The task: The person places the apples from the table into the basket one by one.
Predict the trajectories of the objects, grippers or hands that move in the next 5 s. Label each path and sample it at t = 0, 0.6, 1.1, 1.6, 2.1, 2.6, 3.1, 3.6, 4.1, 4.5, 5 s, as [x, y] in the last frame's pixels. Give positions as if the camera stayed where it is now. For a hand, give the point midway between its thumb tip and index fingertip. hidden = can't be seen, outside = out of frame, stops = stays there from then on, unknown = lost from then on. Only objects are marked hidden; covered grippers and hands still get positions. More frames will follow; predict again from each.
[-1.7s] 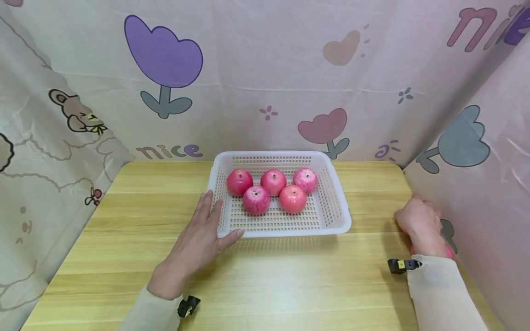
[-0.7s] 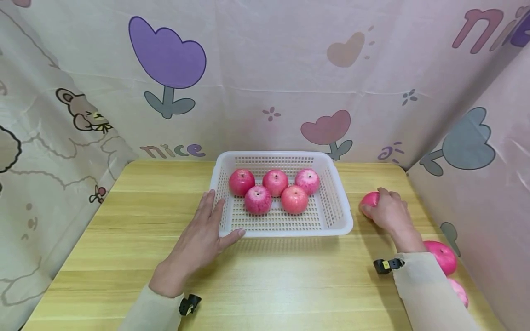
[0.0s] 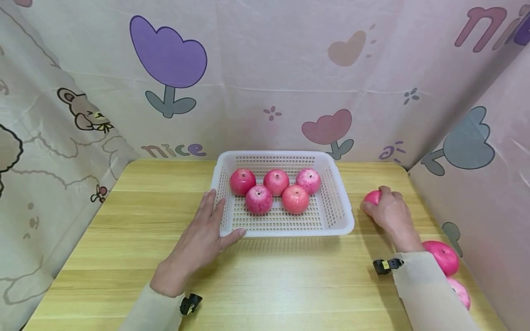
red apple: [374, 200] [377, 176] [325, 164] [277, 181] [253, 194] [239, 202] [236, 208] [234, 212] [233, 214] stops
right hand: [373, 197] [374, 173] [317, 162] [269, 180] [244, 193] [232, 202] [228, 207] [226, 211] [224, 214] stops

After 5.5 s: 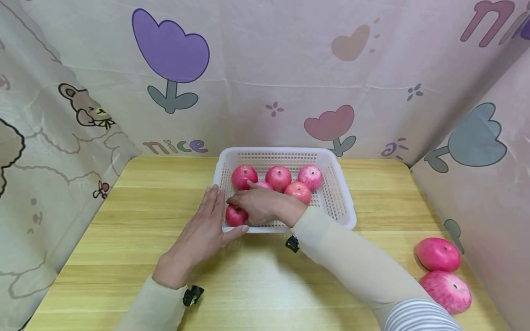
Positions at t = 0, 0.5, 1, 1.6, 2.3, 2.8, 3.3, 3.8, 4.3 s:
right hand: [227, 215] [231, 216] [231, 214] [229, 214] [234, 202] [257, 192] [296, 185] [350, 191] [407, 210]

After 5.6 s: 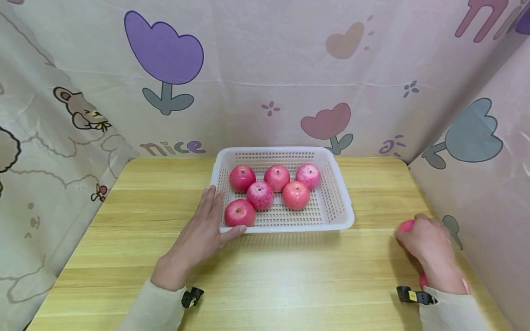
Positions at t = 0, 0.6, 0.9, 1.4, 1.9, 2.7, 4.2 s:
deep pink apple: [410, 229] [386, 204] [372, 185] [308, 177] [286, 191] [279, 208] [276, 212]
right hand: [410, 230] [385, 202] [370, 182] [305, 175] [281, 192] [270, 210] [271, 215]

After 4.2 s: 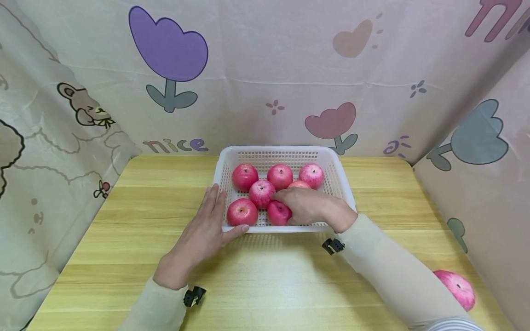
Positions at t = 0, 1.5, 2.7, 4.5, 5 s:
pale streaked pink apple: [455, 290] [455, 290] [455, 290] [441, 295] [421, 265]
right hand: [273, 215] [272, 214] [294, 197] [424, 266] [408, 241]

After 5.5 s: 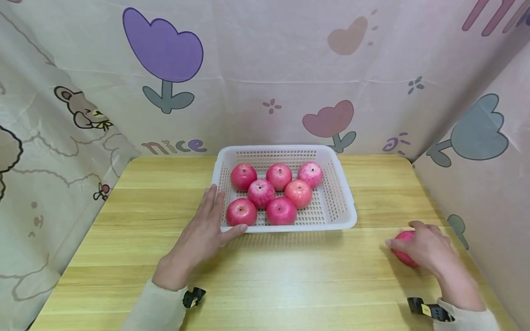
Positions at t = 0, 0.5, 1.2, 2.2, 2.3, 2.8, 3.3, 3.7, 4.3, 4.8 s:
pale streaked pink apple: [408, 248] [407, 241] [380, 192] [324, 198] [323, 198] [321, 202] [319, 205] [317, 209] stops
right hand: [398, 234] [404, 233] [375, 188] [319, 194] [319, 196] [314, 198] [312, 202] [311, 204] [308, 209] [308, 214]

